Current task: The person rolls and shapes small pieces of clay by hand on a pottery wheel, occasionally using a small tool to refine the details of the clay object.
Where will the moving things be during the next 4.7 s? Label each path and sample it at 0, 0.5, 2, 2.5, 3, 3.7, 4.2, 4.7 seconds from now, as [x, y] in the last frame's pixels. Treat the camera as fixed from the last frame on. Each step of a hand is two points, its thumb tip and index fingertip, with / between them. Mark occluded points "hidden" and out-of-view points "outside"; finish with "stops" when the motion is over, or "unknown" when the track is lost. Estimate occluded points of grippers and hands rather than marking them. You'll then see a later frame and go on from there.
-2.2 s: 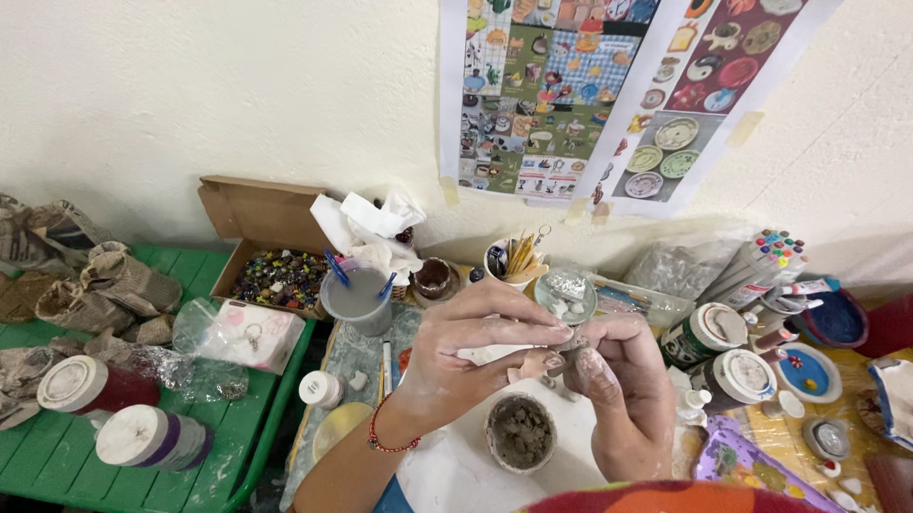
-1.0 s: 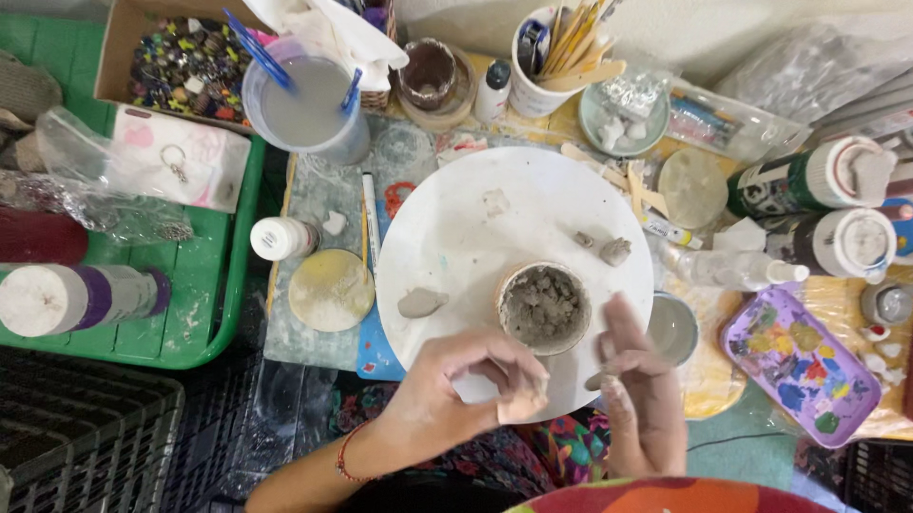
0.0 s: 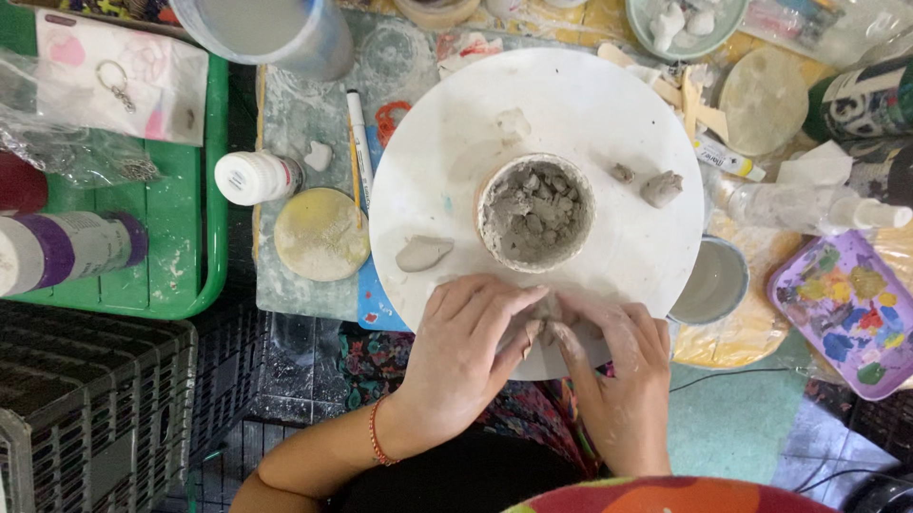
small grey clay roll: [553, 313] [564, 319] [564, 319] [564, 319] hidden hidden hidden [598, 297]
small grey clay piece: [542, 308] [548, 306] [556, 307] [558, 304] [553, 290] [555, 289] [562, 292] [569, 296]
left hand: [529, 336]/[538, 281] [521, 333]/[547, 287] [541, 328]/[552, 294] [544, 325]/[557, 289] [531, 310]/[549, 276] [536, 311]/[551, 277] [535, 314]/[547, 281] [540, 328]/[557, 295]
right hand: [561, 337]/[567, 308] [554, 343]/[577, 298] [549, 356]/[581, 304] [544, 347]/[583, 308] [571, 355]/[609, 300] [539, 405]/[604, 313] [544, 400]/[611, 307] [587, 328]/[606, 287]

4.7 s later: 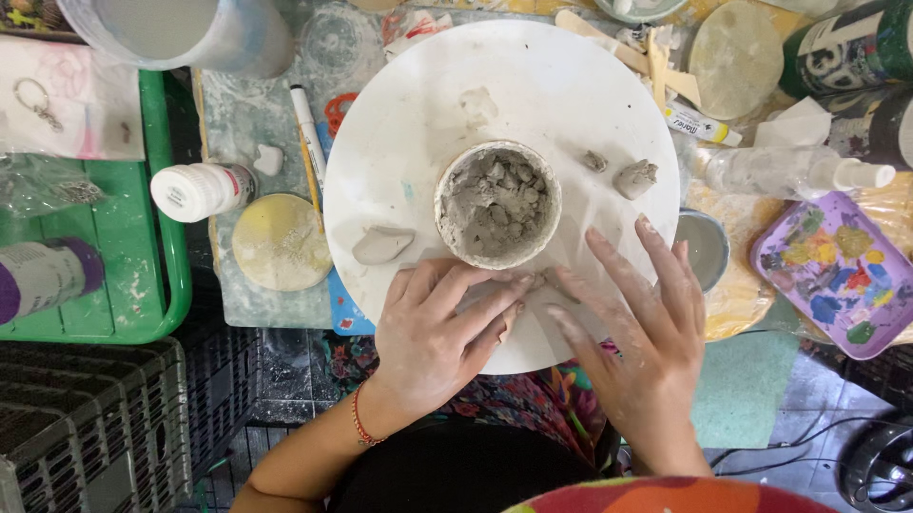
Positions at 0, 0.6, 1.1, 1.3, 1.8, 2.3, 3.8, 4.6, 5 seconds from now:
small grey clay piece: [535, 281] hidden hidden hidden hidden [588, 367] [600, 371] [591, 376] [598, 363]
left hand: [509, 316]/[522, 282] [508, 312]/[524, 275] [510, 313]/[527, 275] [510, 315]/[522, 277] [499, 307]/[617, 284] [531, 288]/[634, 322] [529, 298]/[679, 301] [492, 304]/[628, 234] [487, 305]/[638, 229]
right hand: [556, 312]/[570, 269] [698, 276]/[721, 259] [682, 274]/[689, 256] [691, 274]/[703, 257] [563, 394]/[579, 391] [586, 373]/[654, 319] [600, 365]/[689, 333] [556, 381]/[619, 362] [561, 374]/[586, 378]

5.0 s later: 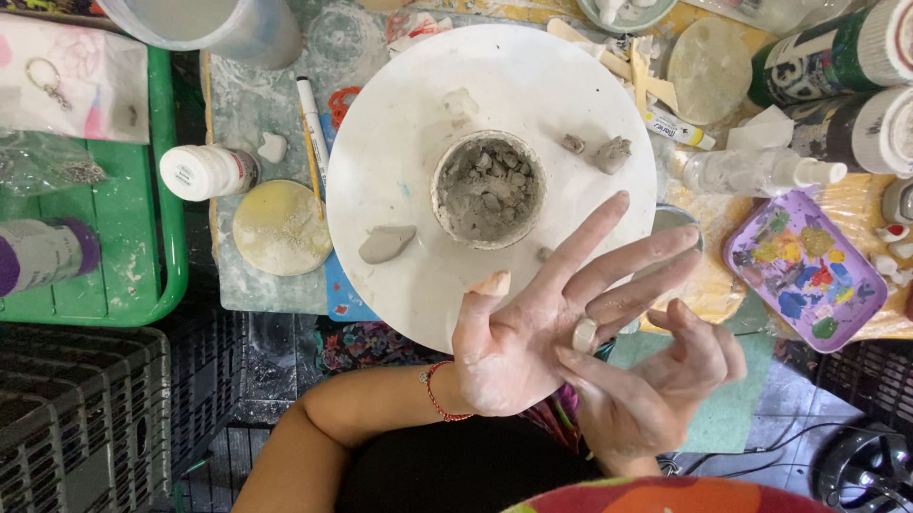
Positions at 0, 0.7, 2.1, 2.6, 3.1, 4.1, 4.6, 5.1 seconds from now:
small grey clay piece: [583, 335] [597, 347] [571, 369] [561, 357] [550, 346] [559, 357] [552, 359] [550, 357]
left hand: [480, 273]/[622, 205] [501, 277]/[632, 229] [538, 341]/[662, 325] [528, 320]/[654, 349] [513, 254]/[629, 230] [538, 285]/[640, 250] [536, 288]/[625, 259] [509, 297]/[626, 256]
right hand: [548, 352]/[572, 354] [581, 334]/[610, 341] [575, 369]/[652, 284] [568, 359]/[591, 311] [547, 343]/[585, 309] [548, 347]/[575, 354] [546, 359]/[573, 353] [537, 363]/[565, 351]

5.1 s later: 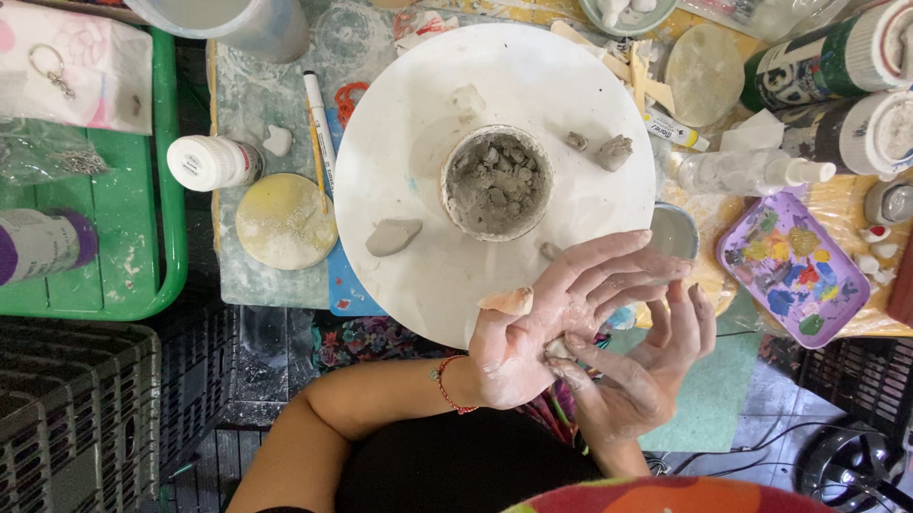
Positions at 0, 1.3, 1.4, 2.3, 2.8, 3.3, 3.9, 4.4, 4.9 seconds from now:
left hand: [520, 286]/[635, 248] [591, 286]/[673, 285] [593, 279]/[676, 283] [544, 242]/[663, 254] [567, 245]/[676, 242] [537, 235]/[660, 222] [535, 235]/[668, 223] [528, 239]/[658, 213] [530, 226]/[649, 203]
right hand: [541, 355]/[569, 343] [574, 360]/[575, 350] [567, 393]/[576, 355] [590, 466]/[562, 362] [566, 486]/[535, 373] [589, 479]/[556, 360] [585, 471]/[577, 361] [594, 472]/[588, 369] [593, 461]/[591, 362]

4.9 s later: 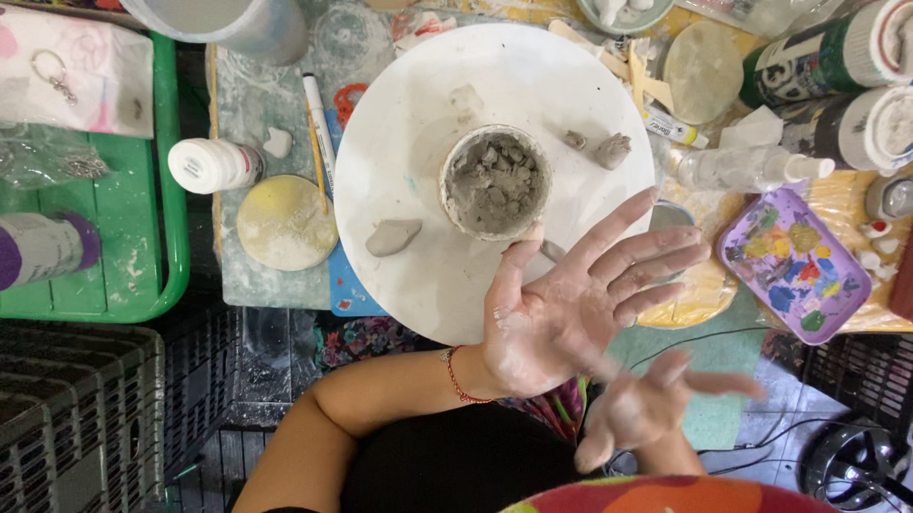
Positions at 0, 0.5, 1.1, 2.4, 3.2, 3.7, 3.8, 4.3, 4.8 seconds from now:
small grey clay piece: hidden [555, 374] hidden hidden [561, 353] [584, 354] [612, 363] [608, 354] [536, 277]
left hand: [531, 227]/[648, 202] [534, 238]/[657, 217] [523, 239]/[646, 215] [511, 241]/[637, 210] [524, 233]/[641, 208] [557, 288]/[637, 251] [594, 363]/[627, 282] [589, 364]/[605, 335] [537, 296]/[538, 251]
right hand: [595, 459]/[593, 361] [594, 458]/[597, 368] [590, 465]/[604, 382] [566, 424]/[591, 362] [571, 372]/[627, 320] [571, 361]/[600, 346] [596, 371]/[623, 356] [579, 363]/[638, 349] [567, 288]/[590, 265]

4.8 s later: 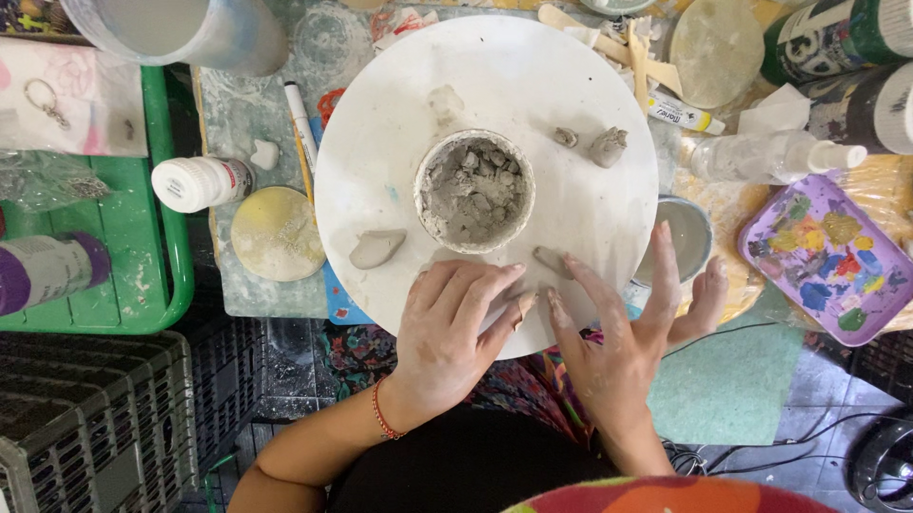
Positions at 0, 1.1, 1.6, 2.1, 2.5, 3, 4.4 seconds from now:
small grey clay roll: [552, 261] [533, 302] [528, 302] [528, 301] [544, 293] [572, 297] [584, 394]
left hand: [521, 307]/[515, 263] [510, 319]/[512, 273] [505, 308]/[511, 271] [503, 308]/[514, 269] [517, 306]/[514, 266] [523, 299]/[521, 269] [552, 402]/[563, 377]
right hand: [557, 297]/[579, 273] [517, 322]/[557, 294] [521, 325]/[559, 300] [519, 322]/[554, 292] [531, 308]/[569, 288] [573, 306]/[582, 297] [613, 399]/[604, 378]

